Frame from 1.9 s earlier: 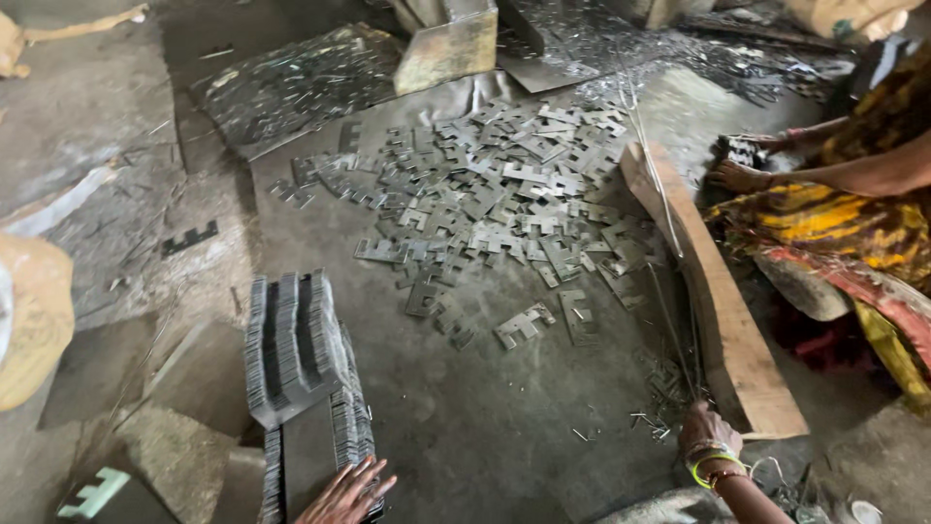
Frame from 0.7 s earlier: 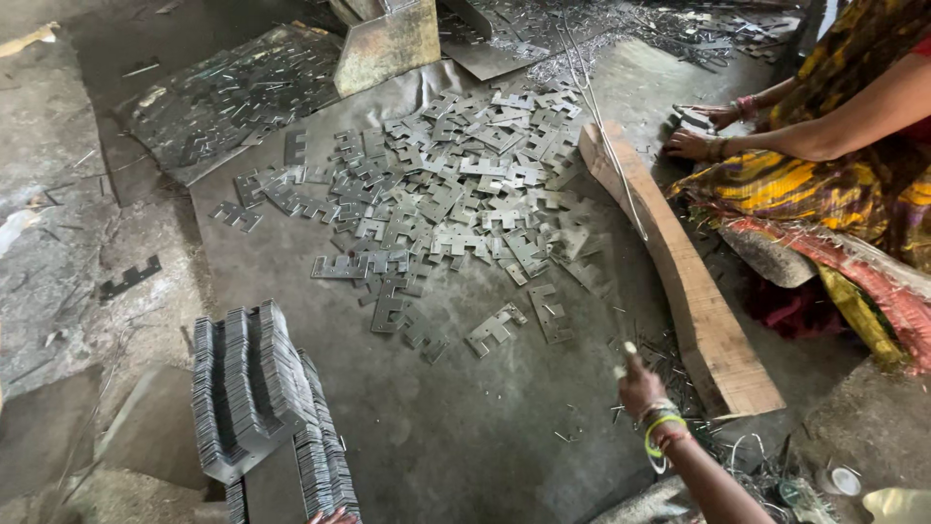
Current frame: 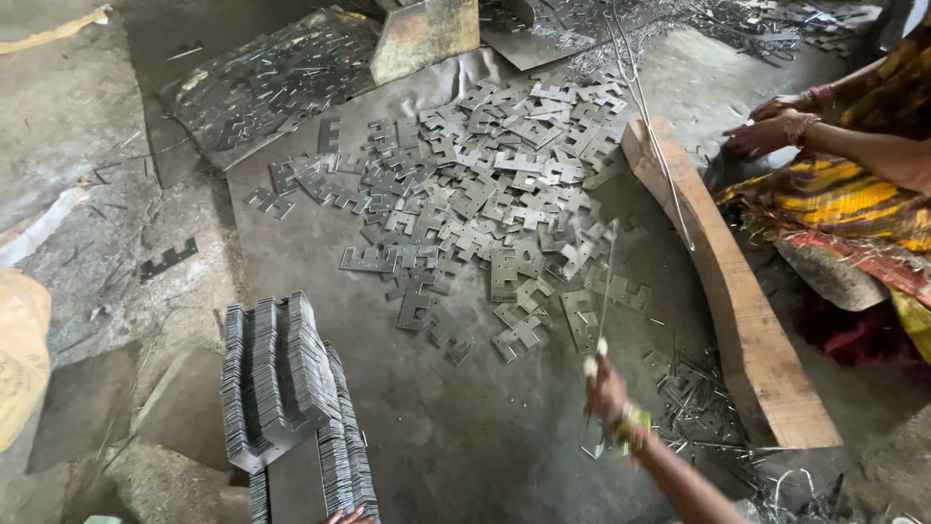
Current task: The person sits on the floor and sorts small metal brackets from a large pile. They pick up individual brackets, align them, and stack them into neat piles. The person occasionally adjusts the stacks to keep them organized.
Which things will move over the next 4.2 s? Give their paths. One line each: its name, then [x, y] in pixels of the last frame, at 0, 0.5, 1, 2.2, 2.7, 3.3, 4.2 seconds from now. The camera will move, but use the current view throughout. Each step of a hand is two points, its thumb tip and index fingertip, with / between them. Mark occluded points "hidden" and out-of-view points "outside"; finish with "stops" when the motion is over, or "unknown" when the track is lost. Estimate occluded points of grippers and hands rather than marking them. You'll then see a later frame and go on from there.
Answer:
bent wire rake tongs: [605, 291] [601, 248] [556, 280] [488, 273] [462, 264] [522, 285] [563, 344]
heap of loose E-shaped metal plates: [487, 240] [500, 254] [518, 268] [509, 288] [503, 289] [510, 293] [517, 299]
left hand: [390, 507]/[393, 497] [389, 512]/[392, 502] outside/[387, 515] outside outside/[408, 501] outside outside
right hand: [583, 362]/[589, 339] [591, 311]/[604, 306] [561, 355]/[569, 322] [535, 329]/[529, 312] [503, 313]/[500, 291] [568, 348]/[566, 328] [639, 370]/[632, 355]

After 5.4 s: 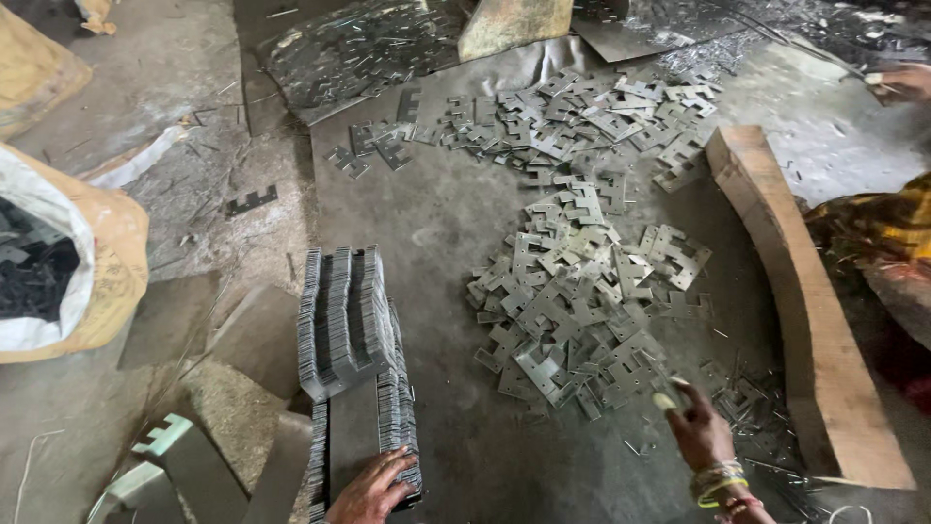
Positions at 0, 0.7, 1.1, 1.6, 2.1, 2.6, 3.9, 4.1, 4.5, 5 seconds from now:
bent wire rake tongs: [633, 354] [633, 330] [653, 348] [609, 269] [594, 304] [573, 321] [754, 355] [753, 371] stops
heap of loose E-shaped metal plates: [579, 306] [566, 308] [563, 320] [555, 315] [559, 320] [559, 322] [568, 331] stops
left hand: [403, 501]/[414, 484] [408, 495]/[415, 483] [407, 498]/[410, 490] [407, 505]/[410, 499] [417, 523]/[406, 490] outside/[404, 488] outside/[455, 484] [505, 487]/[507, 460] [551, 421]/[560, 404] [555, 420]/[547, 413]
right hand: [668, 410]/[680, 383] [610, 427]/[644, 384] [653, 412]/[674, 376] [604, 336]/[619, 305] [631, 411]/[644, 376] [610, 419]/[613, 391] [734, 443]/[762, 423] [666, 418]/[643, 393] [645, 437]/[627, 406] [649, 428]/[623, 412]

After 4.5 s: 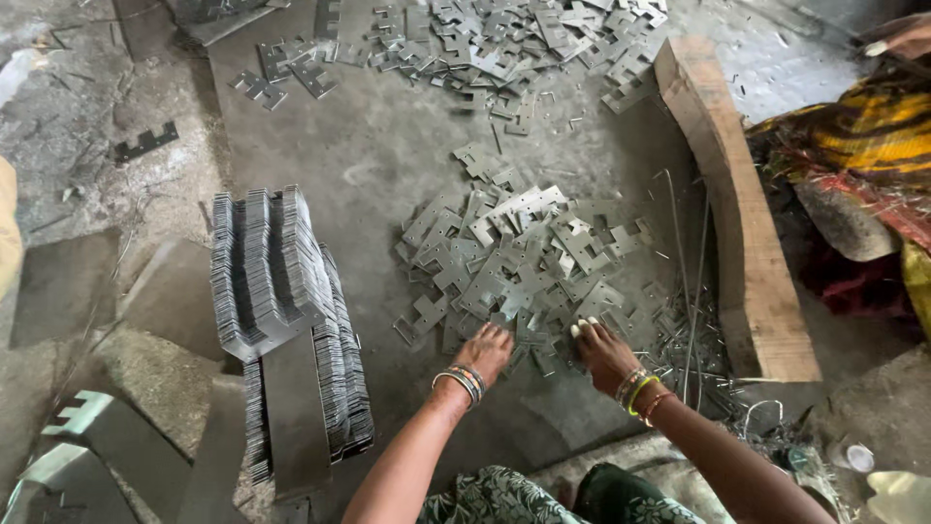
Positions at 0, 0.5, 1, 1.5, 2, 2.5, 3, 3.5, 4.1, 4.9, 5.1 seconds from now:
small stack of E-shaped metal plates: hidden [492, 356] [502, 387] [504, 386] [496, 396] [505, 398] [505, 409] [509, 418] [500, 411] [501, 394] [480, 401]
left hand: [503, 352]/[511, 335] [506, 351]/[499, 345] [511, 365]/[508, 359] [508, 356]/[516, 364] [500, 367]/[503, 373] [503, 358]/[519, 375] [512, 390]/[516, 389] [516, 397]/[517, 394] [502, 391]/[508, 388] [474, 360]/[502, 370] [472, 364]/[489, 368]
right hand: [591, 358]/[574, 331] [593, 350]/[570, 337] [601, 336]/[609, 322] [582, 358]/[555, 334] [592, 370]/[575, 342] [579, 355]/[567, 333] [610, 351]/[608, 325] [619, 327]/[612, 318] [624, 347]/[621, 326] [580, 360]/[560, 343] [553, 326]/[552, 301]

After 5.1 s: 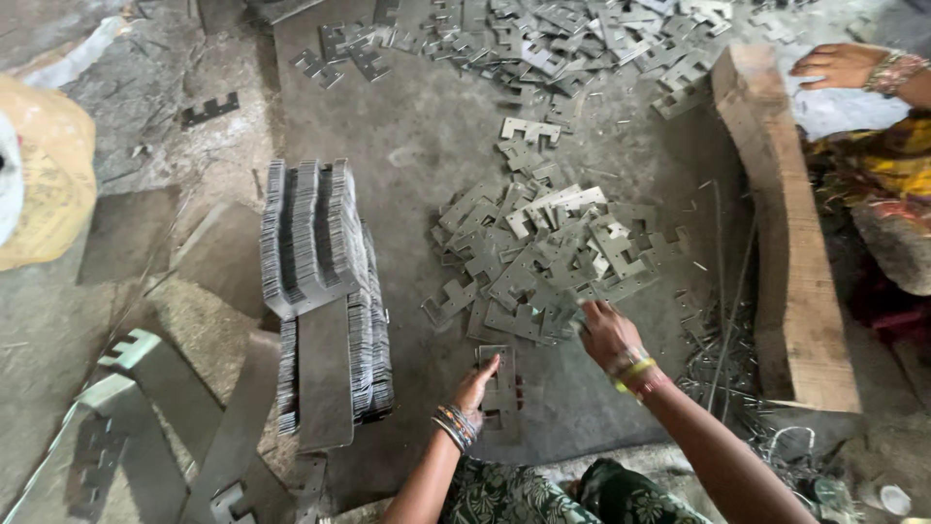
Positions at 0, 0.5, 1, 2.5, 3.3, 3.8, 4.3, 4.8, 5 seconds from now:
small stack of E-shaped metal plates: [499, 393] [486, 382] [483, 380] [468, 377] [480, 378] [475, 383] [482, 383] [485, 390] [486, 391]
left hand: [495, 356]/[511, 362] [474, 350]/[498, 356] [456, 351]/[491, 359] [435, 354]/[477, 358] [442, 360]/[486, 364] [451, 369]/[474, 366] [474, 362]/[487, 358] [469, 366]/[498, 373] [465, 368]/[496, 374]
right hand: [580, 327]/[582, 302] [595, 338]/[593, 326] [535, 304]/[511, 284] [536, 317]/[529, 304] [520, 334]/[513, 308] [532, 338]/[516, 321] [605, 338]/[580, 329] [618, 271]/[633, 239] [608, 276]/[614, 252]

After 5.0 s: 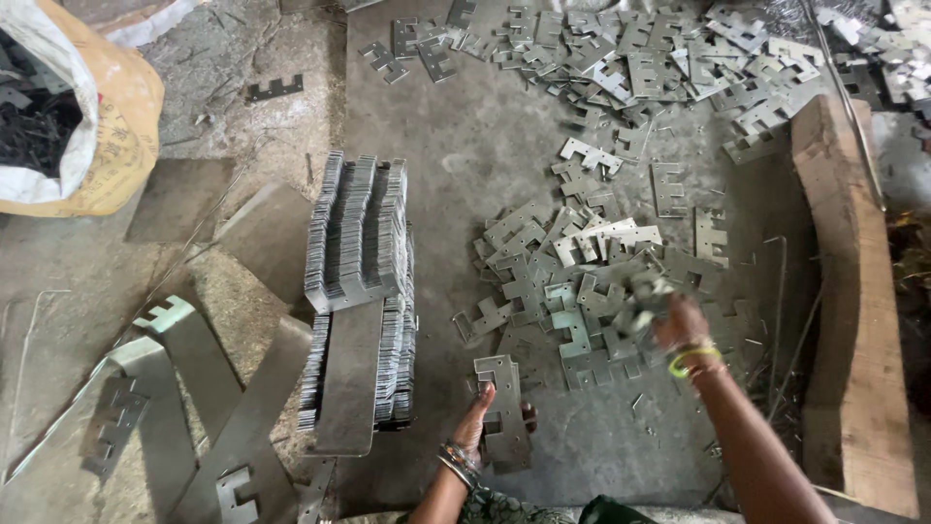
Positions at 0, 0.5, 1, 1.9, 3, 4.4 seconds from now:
small stack of E-shaped metal plates: [503, 412] [519, 404] [524, 406] [512, 410] [521, 410] [517, 422]
left hand: [487, 385]/[516, 395] [514, 379]/[532, 390] [504, 382]/[524, 380] [509, 385]/[517, 382] [513, 382]/[543, 401] [510, 399]/[521, 396]
right hand: [647, 314]/[657, 291] [619, 356]/[626, 322] [616, 348]/[623, 328] [653, 349]/[692, 340] [632, 378]/[622, 350] [598, 339]/[592, 310]

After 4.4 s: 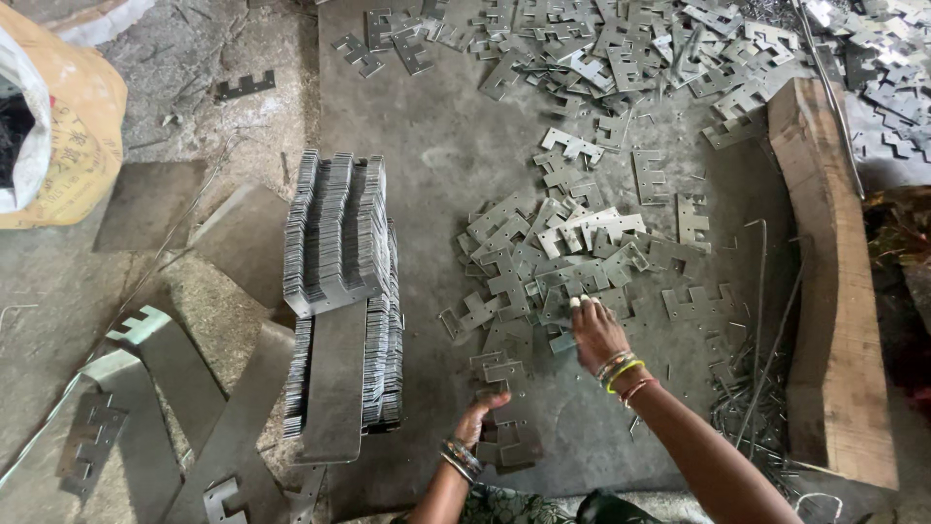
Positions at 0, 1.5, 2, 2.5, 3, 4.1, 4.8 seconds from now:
small stack of E-shaped metal plates: [508, 415] [498, 405] [501, 403] [500, 403] [510, 404] [564, 427] [541, 411]
left hand: [499, 393]/[510, 390] [492, 377]/[504, 370] [494, 373]/[510, 362] [500, 383]/[512, 378] [489, 365]/[513, 370] [557, 438]/[564, 402] [500, 392]/[507, 357]
right hand: [585, 329]/[577, 300] [603, 338]/[592, 300] [606, 357]/[596, 315] [615, 348]/[591, 320] [615, 388]/[610, 354] [560, 437]/[571, 393] [551, 436]/[567, 379]

